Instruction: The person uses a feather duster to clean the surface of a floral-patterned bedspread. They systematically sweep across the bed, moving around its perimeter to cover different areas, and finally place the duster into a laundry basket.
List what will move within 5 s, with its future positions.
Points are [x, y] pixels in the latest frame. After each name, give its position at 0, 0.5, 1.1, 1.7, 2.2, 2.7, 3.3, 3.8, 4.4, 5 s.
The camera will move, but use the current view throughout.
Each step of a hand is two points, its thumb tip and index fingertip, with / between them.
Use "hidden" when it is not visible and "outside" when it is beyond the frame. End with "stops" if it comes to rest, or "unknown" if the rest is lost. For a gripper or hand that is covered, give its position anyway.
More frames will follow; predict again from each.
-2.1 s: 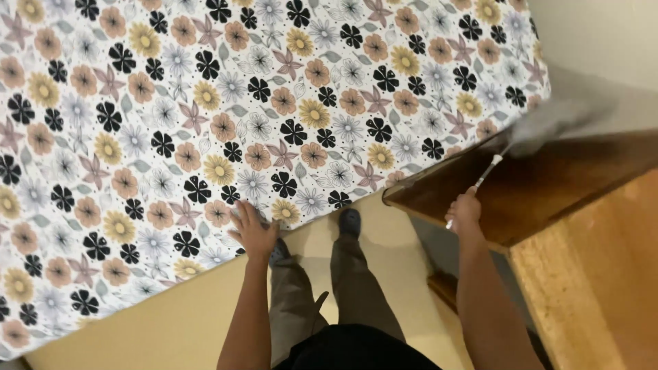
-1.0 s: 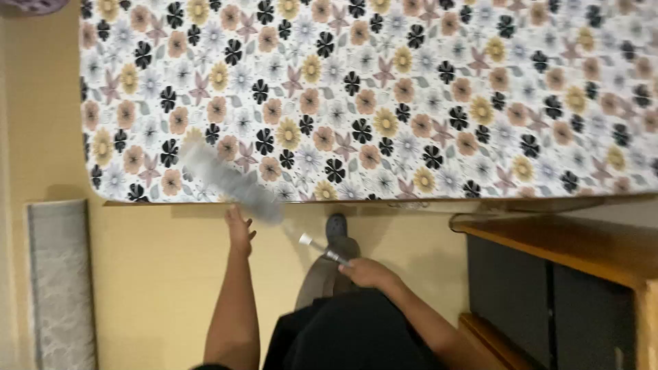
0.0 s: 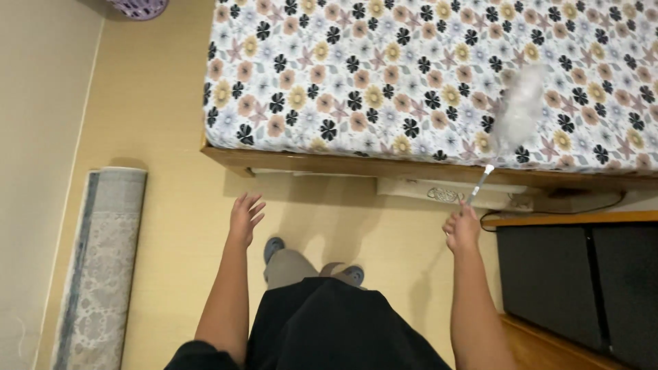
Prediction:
gray feather duster: [511, 125] [170, 148] [272, 63] outside outside outside outside outside outside outside
left hand: [249, 197]/[246, 192] [124, 213]/[127, 206] [80, 136]/[91, 135] [45, 29]/[59, 33] outside outside outside outside outside outside
right hand: [458, 208]/[454, 202] [255, 199]/[258, 198] [232, 137]/[233, 140] [229, 37]/[225, 48] outside/[209, 7] outside outside outside outside outside

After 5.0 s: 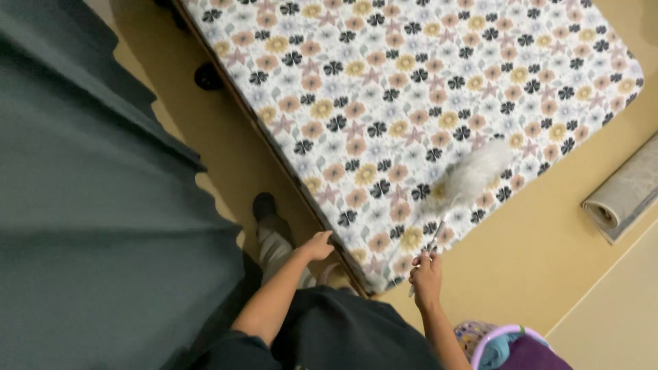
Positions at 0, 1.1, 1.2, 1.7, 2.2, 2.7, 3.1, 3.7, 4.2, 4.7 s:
gray feather duster: [463, 186] [382, 63] [313, 46] outside [225, 14] outside outside outside outside outside
left hand: [333, 251]/[331, 233] [249, 111]/[243, 106] [245, 102]/[238, 99] [214, 46]/[215, 41] [208, 47]/[213, 38] [188, 4]/outside outside outside outside outside
right hand: [423, 254]/[420, 251] [338, 126]/[342, 121] [308, 129]/[314, 123] [276, 71]/[281, 73] [253, 80]/[260, 94] [280, 37]/[272, 47] [192, 10]/[196, 26] outside outside/[248, 1] outside

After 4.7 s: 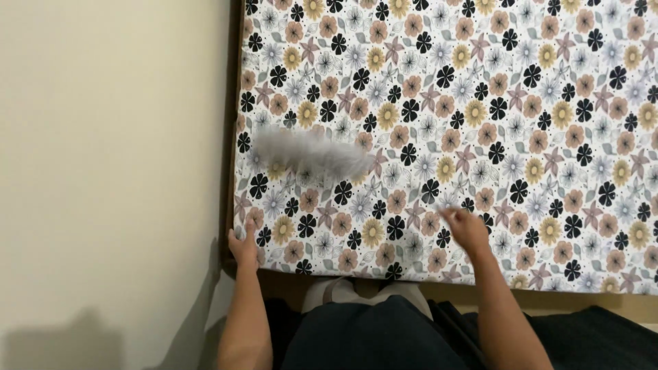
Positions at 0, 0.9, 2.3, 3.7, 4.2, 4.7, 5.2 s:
gray feather duster: [334, 158] [391, 42] [328, 144] [283, 269] [300, 100] outside outside
left hand: [251, 221]/[230, 230] [245, 206]/[237, 210] [236, 216]/[232, 218] [229, 265]/[242, 265] [252, 194]/[247, 198] [287, 158]/[243, 144] [288, 147]/[240, 139]
right hand: [437, 212]/[440, 215] [428, 148]/[420, 142] [431, 207]/[424, 203] [388, 258]/[381, 252] [363, 187]/[359, 177] [382, 93]/[385, 82] [321, 73]/[320, 58]

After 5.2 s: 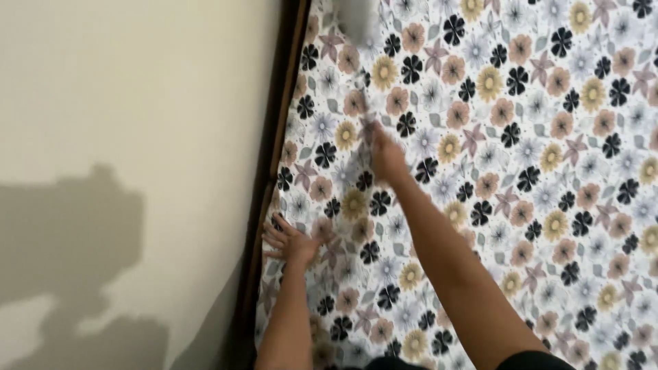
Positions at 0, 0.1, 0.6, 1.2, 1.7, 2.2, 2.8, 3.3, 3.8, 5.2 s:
gray feather duster: [357, 26] [311, 77] [323, 259] [309, 360] [554, 282] [500, 279] [361, 352] [638, 345] [603, 350] outside
left hand: [328, 229]/[271, 210] [319, 227]/[267, 210] [262, 309]/[258, 303] [258, 340]/[254, 338] [386, 345]/[360, 334] [371, 362]/[349, 351] [341, 327]/[322, 322] [476, 356]/[461, 327] outside/[495, 349] outside
right hand: [376, 140]/[377, 121] [367, 197]/[362, 180] [445, 335]/[446, 321] outside outside/[503, 366] outside outside outside outside outside

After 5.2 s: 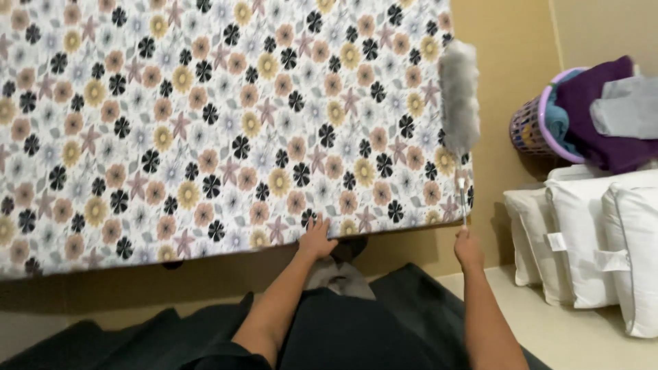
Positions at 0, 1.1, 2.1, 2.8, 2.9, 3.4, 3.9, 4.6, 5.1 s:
gray feather duster: [461, 121] [468, 123] [446, 86] [400, 35] outside outside outside outside outside
left hand: [336, 243]/[326, 218] [428, 207]/[404, 190] [453, 197]/[429, 191] [416, 82]/[394, 102] [434, 83]/[410, 100] [464, 2]/[441, 26] outside outside outside
right hand: [460, 229]/[456, 236] [546, 210]/[543, 217] [559, 106]/[559, 107] [511, 13]/[513, 18] outside outside outside outside outside

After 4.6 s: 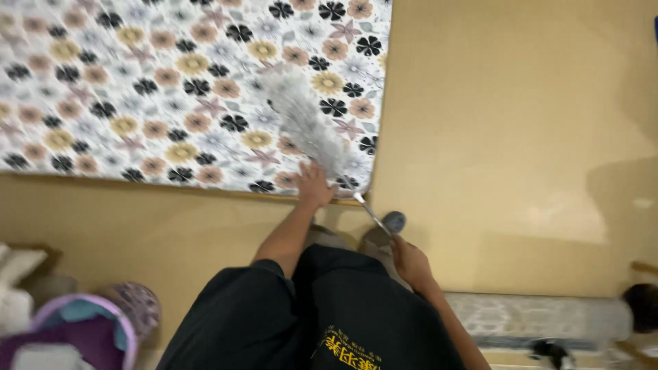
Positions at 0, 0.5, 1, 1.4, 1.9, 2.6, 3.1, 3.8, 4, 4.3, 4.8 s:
gray feather duster: [317, 139] [326, 140] outside outside outside outside outside [475, 233] [458, 286] [427, 341] outside
left hand: [337, 187]/[321, 165] [368, 180]/[339, 168] [367, 122]/[342, 106] [365, 27]/[339, 29] outside outside [476, 90]/[467, 113] [460, 179]/[447, 188] [440, 233]/[432, 238] [404, 292]/[396, 284] outside
right hand: [394, 246]/[395, 238] [442, 179]/[438, 172] [465, 8]/[465, 13] outside outside outside outside [434, 133]/[429, 123] [433, 170]/[424, 165] [409, 222]/[403, 212] [354, 333]/[354, 317]

